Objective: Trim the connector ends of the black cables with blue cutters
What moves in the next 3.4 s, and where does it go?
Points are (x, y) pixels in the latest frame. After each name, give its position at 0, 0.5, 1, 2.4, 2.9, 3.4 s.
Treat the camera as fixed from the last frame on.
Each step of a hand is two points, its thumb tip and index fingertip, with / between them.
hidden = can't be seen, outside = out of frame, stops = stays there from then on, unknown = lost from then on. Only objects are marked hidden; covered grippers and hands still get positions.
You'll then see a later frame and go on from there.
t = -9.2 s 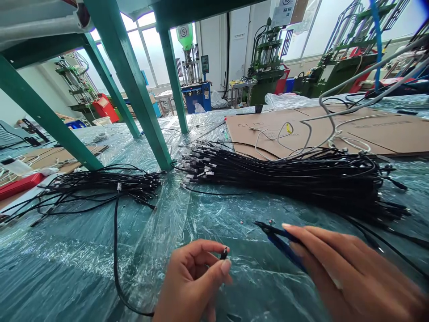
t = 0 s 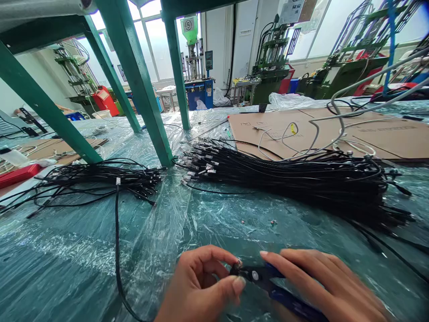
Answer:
left hand: (251, 280)/(241, 269) (252, 277)/(240, 268) (248, 266)/(238, 265) (251, 272)/(241, 269) (249, 274)/(240, 269) (253, 277)/(232, 268)

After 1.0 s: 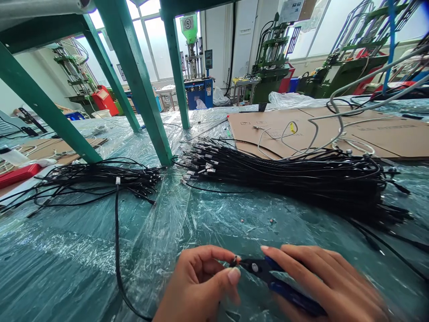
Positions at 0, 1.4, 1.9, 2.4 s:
left hand: (247, 263)/(237, 263) (250, 269)/(240, 266) (248, 271)/(239, 266) (252, 274)/(231, 265)

